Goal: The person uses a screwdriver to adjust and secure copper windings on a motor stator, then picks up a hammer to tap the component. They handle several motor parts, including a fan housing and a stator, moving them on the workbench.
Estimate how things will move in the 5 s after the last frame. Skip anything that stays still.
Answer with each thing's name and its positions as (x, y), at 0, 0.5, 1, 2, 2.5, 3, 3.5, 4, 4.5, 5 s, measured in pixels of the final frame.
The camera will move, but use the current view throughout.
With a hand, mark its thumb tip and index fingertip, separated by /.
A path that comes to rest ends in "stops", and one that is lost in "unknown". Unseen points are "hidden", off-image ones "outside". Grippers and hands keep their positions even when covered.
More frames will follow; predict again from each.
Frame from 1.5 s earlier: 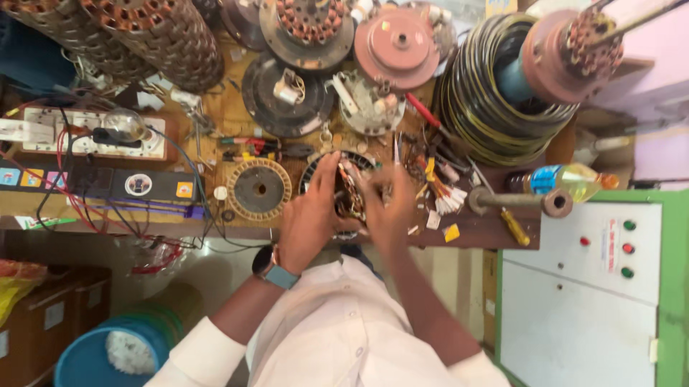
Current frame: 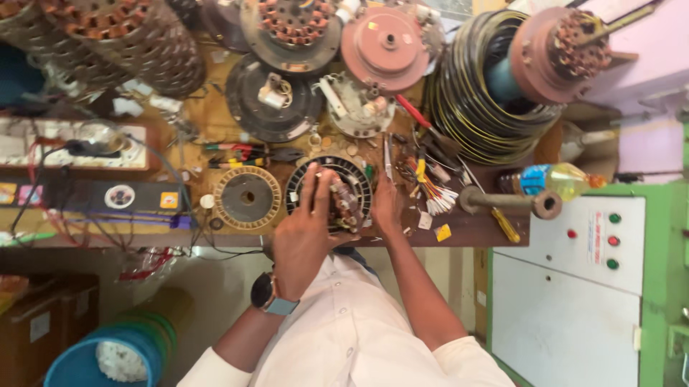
copper-wound motor stator: (342, 200) (349, 197) (353, 195) (343, 182) (359, 192) (360, 191) (358, 188) stops
green-handled screwdriver: (369, 174) (448, 171) (409, 189) (360, 198) (415, 154) (397, 164) (384, 184) (379, 162) (381, 178) (379, 173)
left hand: (357, 240)/(326, 169) (366, 235)/(337, 167) (374, 230)/(343, 164) (364, 222)/(349, 158) (350, 217)/(348, 155) (366, 222)/(348, 156) (357, 218)/(337, 155) (367, 223)/(337, 154) (372, 217)/(338, 150) (376, 222)/(338, 151)
right hand: (373, 181)/(378, 174) (437, 176)/(435, 167) (393, 195)/(401, 174) (363, 197)/(376, 196) (403, 158)/(461, 111) (384, 172)/(415, 141) (374, 185)/(401, 171) (372, 168)/(394, 144) (374, 174)/(388, 158) (364, 176)/(382, 157)

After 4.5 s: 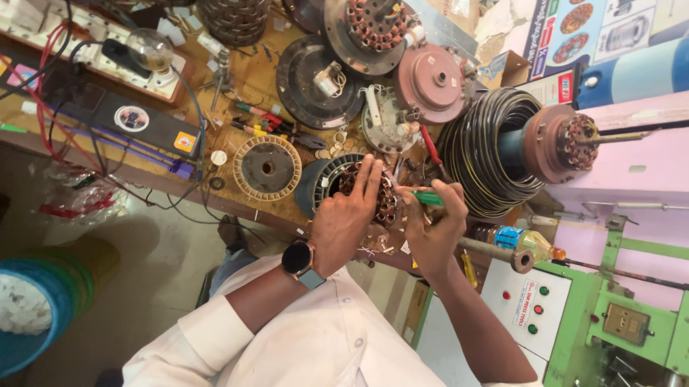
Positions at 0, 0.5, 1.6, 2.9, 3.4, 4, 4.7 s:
copper-wound motor stator: (380, 196) (379, 196) (345, 200) (344, 197) (354, 199) (352, 195) (362, 199)
green-handled screwdriver: (422, 197) (427, 205) (415, 219) (431, 244) stops
small brown sandpaper piece: hidden hidden hidden hidden hidden (432, 204) (379, 237)
left hand: (376, 229)/(374, 158) (380, 235)/(374, 158) (344, 242)/(337, 160) (346, 239)/(335, 162) (352, 237)/(345, 161) (352, 237)/(340, 153) (362, 241)/(353, 159)
right hand: (408, 190)/(435, 181) (396, 190)/(424, 178) (413, 208)/(427, 206) (390, 210)/(405, 199) (387, 214)/(412, 194) (423, 211)/(440, 196) (370, 211)/(378, 213)

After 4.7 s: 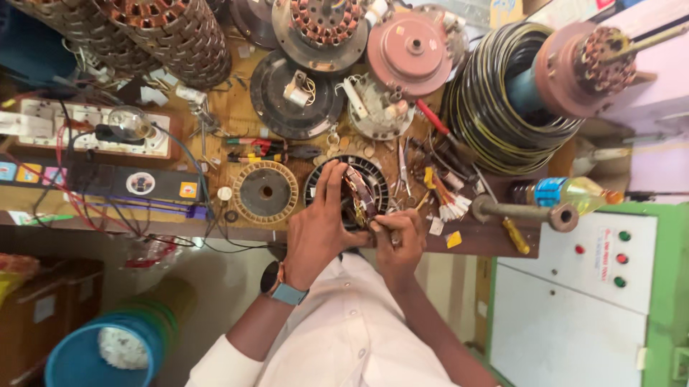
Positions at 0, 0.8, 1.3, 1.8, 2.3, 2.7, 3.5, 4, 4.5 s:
small brown sandpaper piece: (385, 229) (382, 204) (376, 194) (381, 216) (372, 188) (370, 215) (376, 195) (386, 213) (375, 186)
left hand: (373, 236)/(337, 160) (359, 229)/(339, 161) (357, 230)/(338, 162) (355, 231)/(336, 161) (354, 230)/(333, 159) (344, 224)/(356, 175) (360, 228)/(337, 158) stops
right hand: (370, 205)/(378, 206) (370, 187)/(377, 186) (365, 195)/(371, 195) (369, 193)/(378, 193) (356, 190)/(362, 189) (360, 215)/(367, 216) (365, 185)/(373, 185) (375, 190)/(382, 193) (367, 191)/(372, 191)

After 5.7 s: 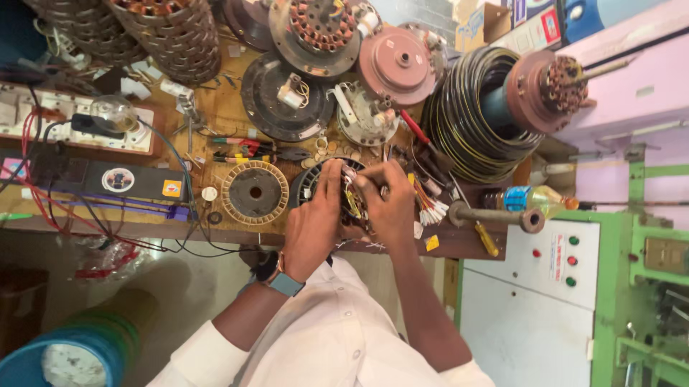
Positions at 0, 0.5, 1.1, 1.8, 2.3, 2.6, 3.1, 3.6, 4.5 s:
small brown sandpaper piece: (374, 185) (374, 207) (384, 215) (379, 221) (369, 198) (375, 216) (355, 164) (369, 185) (381, 224)
left hand: (357, 235)/(332, 158) (328, 217)/(343, 171) (353, 228)/(333, 157) (350, 230)/(333, 162) (352, 230)/(330, 158) (349, 235)/(337, 165) (350, 232)/(330, 157) (348, 227)/(337, 159) (348, 230)/(338, 160)
right hand: (362, 186)/(367, 185) (364, 204)/(370, 204) (372, 190)/(378, 193) (369, 190)/(376, 193) (358, 195)/(363, 196) (363, 202)/(370, 204) (346, 170)/(354, 168) (356, 182)/(363, 181) (367, 192)/(374, 194)

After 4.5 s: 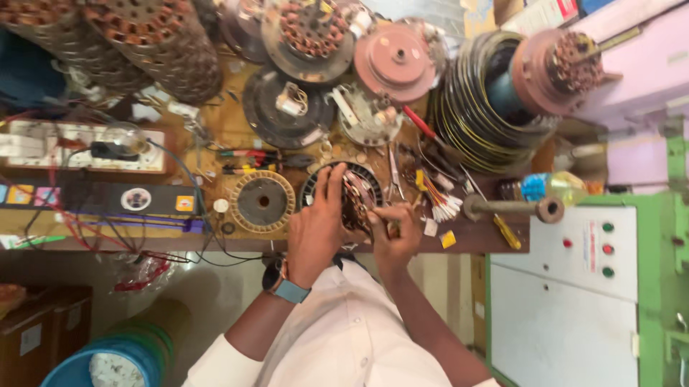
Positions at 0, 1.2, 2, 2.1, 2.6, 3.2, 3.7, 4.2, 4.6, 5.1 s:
copper-wound motor stator: (357, 200) (350, 203) (354, 205) (357, 202) (358, 201) (353, 199) (357, 203) (353, 197) (353, 197) (343, 199)
small brown sandpaper piece: (386, 224) (369, 186) (365, 173) (384, 203) (387, 222) (379, 192) (386, 215) (383, 225) (384, 225) (369, 192)
right hand: (369, 193)/(377, 194) (357, 184)/(365, 184) (354, 175)/(361, 172) (366, 188)/(374, 193) (369, 199)/(377, 203) (367, 193)/(376, 196) (371, 202)/(379, 207) (369, 197)/(377, 200) (371, 201)/(377, 207) (351, 191)/(360, 196)

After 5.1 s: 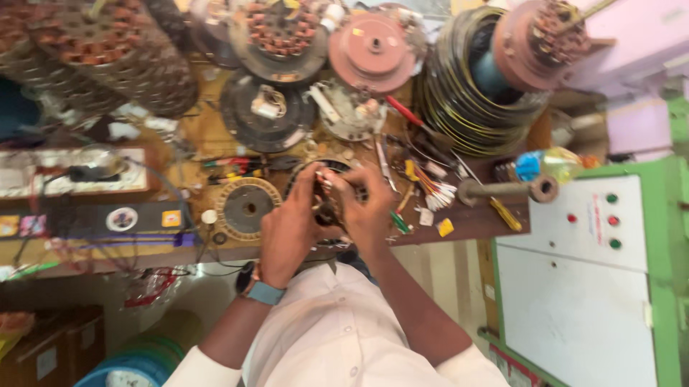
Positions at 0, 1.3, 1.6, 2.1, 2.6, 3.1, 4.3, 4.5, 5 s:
copper-wound motor stator: (328, 198) (301, 199) (300, 195) (276, 177) (279, 156) (291, 198) (375, 226) (370, 197) (349, 149)
steel pipe hammer with hex end: (431, 168) (426, 145) (430, 127) (436, 142) (420, 174) (430, 176) (458, 189) (490, 219) (460, 226)
left hand: (342, 230)/(313, 161) (290, 213)/(280, 191) (282, 218)/(282, 187) (270, 203)/(256, 174) (278, 182)/(274, 173) (265, 214)/(276, 197) (349, 240)/(352, 223) (348, 214)/(347, 191) (345, 165)/(351, 159)
right hand: (335, 189)/(345, 193) (436, 152)/(443, 137) (413, 126)/(426, 114) (460, 130)/(450, 126) (413, 177)/(441, 156) (437, 179)/(442, 147) (432, 225)/(432, 176) (428, 238)/(433, 208) (426, 212)/(473, 208)

